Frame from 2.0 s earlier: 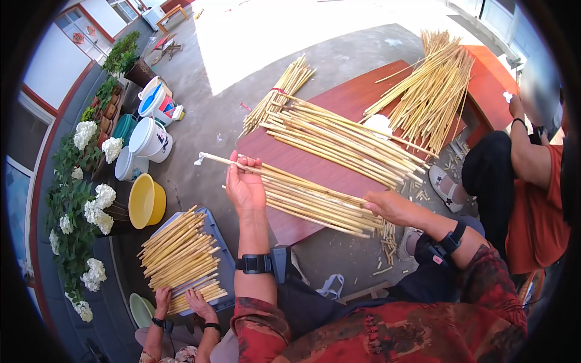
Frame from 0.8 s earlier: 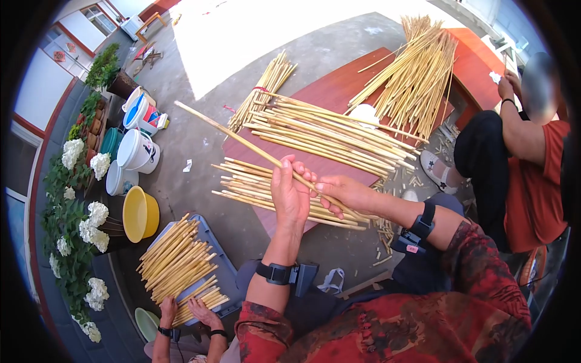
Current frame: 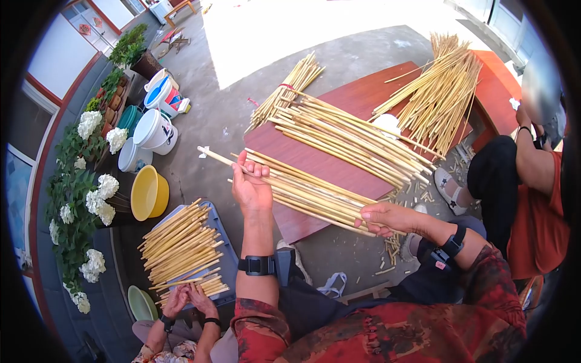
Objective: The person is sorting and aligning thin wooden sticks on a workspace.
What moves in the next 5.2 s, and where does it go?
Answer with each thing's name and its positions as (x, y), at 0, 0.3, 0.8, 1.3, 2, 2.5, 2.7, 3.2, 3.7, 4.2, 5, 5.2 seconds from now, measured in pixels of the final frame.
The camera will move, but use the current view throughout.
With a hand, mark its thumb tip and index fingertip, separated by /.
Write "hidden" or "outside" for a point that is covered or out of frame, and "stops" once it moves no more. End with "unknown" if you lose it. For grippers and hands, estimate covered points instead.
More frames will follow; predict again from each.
long pale wooden stick: (290, 188) (295, 179) (301, 169) (298, 180) (298, 162) (289, 172) (295, 164) (297, 162) (304, 181) (304, 189) (276, 194) (279, 205)
left hand: (231, 163)/(245, 150) (249, 156)/(258, 149) (271, 156)/(275, 143) (252, 159)/(257, 147) (317, 165)/(327, 159) (271, 161)/(290, 153) (285, 162)/(308, 153) (287, 162)/(294, 152) (231, 169)/(240, 159) (253, 163)/(274, 160) (217, 169)/(231, 163) (199, 179)/(212, 173)
right hand: (365, 214)/(358, 226) (372, 209)/(366, 212) (372, 207)/(364, 216) (365, 216)/(357, 226) (354, 201)/(353, 195) (354, 209)/(348, 216) (356, 204)/(344, 213) (362, 207)/(362, 203) (384, 206)/(386, 199) (351, 217)/(357, 208) (352, 215)/(359, 209) (368, 220)/(375, 214)

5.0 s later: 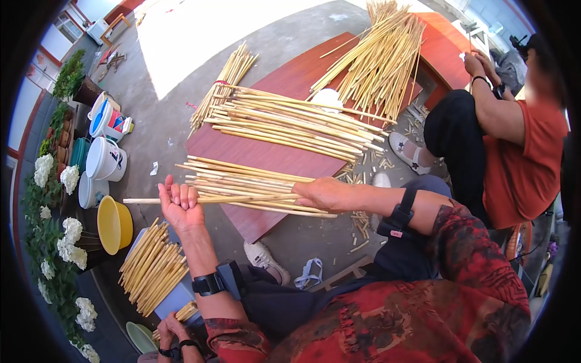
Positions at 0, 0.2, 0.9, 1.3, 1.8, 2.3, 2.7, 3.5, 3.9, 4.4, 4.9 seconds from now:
long pale wooden stick: (216, 200) (223, 210) (218, 178) (233, 182) (236, 176) (239, 175) (242, 173) hidden hidden hidden hidden
long yellow wooden stick: hidden hidden hidden hidden hidden hidden hidden (267, 138) (271, 146) (269, 139) (235, 160)
left hand: (155, 188)/(166, 179) (143, 202)/(153, 193) (232, 161)/(246, 158) (187, 181)/(195, 176) (182, 187)/(191, 179) (194, 183)/(200, 176) (198, 181)/(205, 174) (226, 177)/(233, 171) (235, 177)/(241, 172) (248, 176)/(254, 173) (257, 162)/(264, 160)
right hand: (302, 203)/(308, 195) (321, 204)/(327, 196) (290, 192)/(298, 188) (308, 183)/(314, 179) (305, 182)/(307, 180) (312, 182)/(309, 180) (313, 181)/(310, 178) (324, 158)/(323, 156) (325, 161)/(323, 158) (324, 153)/(323, 152) (284, 182)/(291, 178)

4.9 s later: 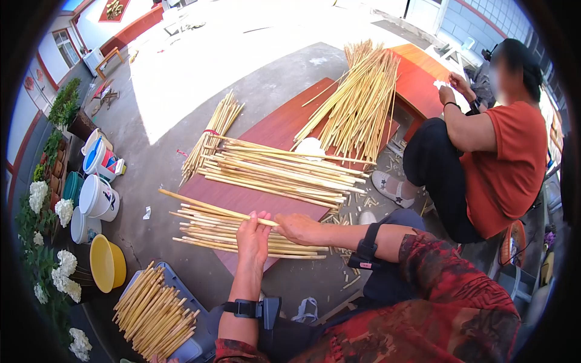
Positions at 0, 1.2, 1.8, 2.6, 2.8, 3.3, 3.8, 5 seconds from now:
long yellow wooden stick: (227, 211) (226, 207) (214, 217) (228, 217) (227, 212) (251, 217) (214, 224) (225, 208)
left hand: (248, 213)/(253, 211) (234, 195)/(243, 192) (198, 203)/(206, 199) (198, 202)/(208, 195) (199, 200)/(212, 192) (217, 199)/(233, 194) (174, 214)/(186, 208) (223, 204)/(242, 201)
right hand: (273, 230)/(279, 226) (280, 233)/(287, 234) (274, 232)/(279, 227) (289, 226)/(292, 235) (281, 228)/(283, 241) (264, 230)/(271, 236) (277, 244)/(281, 240) (278, 236)/(280, 233)

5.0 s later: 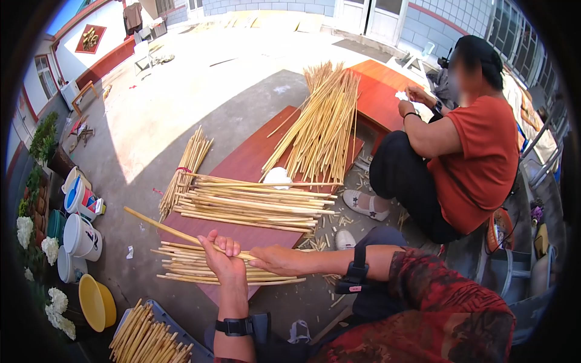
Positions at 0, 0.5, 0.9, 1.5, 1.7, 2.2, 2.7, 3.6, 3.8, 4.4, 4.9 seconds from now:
long yellow wooden stick: (202, 242) (207, 246) (223, 261) (230, 258) (226, 256) (209, 242) (206, 260) (213, 262) (208, 257) (205, 254) (238, 262)
left hand: (200, 239)/(216, 234) (202, 238)/(218, 234) (153, 257)/(161, 251) (148, 259)/(155, 253) (165, 249)/(172, 244) (221, 230)/(231, 228) (160, 246)/(168, 242) (166, 247)/(172, 242) (190, 240)/(199, 235) (187, 240)/(199, 236) (139, 268)/(147, 256)
right hand: (253, 264)/(256, 261) (253, 264)/(259, 260) (294, 256)/(295, 249) (301, 247)/(304, 240) (293, 249)/(296, 243) (260, 259)/(266, 257) (279, 264)/(281, 257) (277, 264)/(281, 260) (267, 264)/(274, 266) (258, 264)/(265, 261) (292, 255)/(295, 249)

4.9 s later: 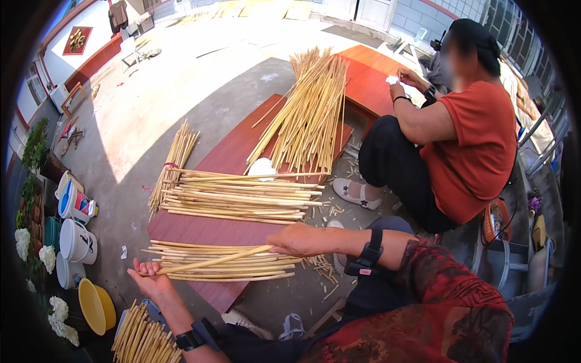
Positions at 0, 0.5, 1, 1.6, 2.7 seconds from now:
long yellow wooden stick: (220, 260) (245, 252) (245, 249) (210, 258) (196, 264)
left hand: (127, 270)/(133, 258) (146, 254)/(154, 245) (125, 276)/(130, 267) (164, 247)/(176, 239) (135, 269)/(142, 262)
right hand: (273, 252)/(278, 245) (261, 257)/(259, 248) (260, 250)/(263, 244) (231, 266)/(232, 258) (250, 253)/(252, 246)

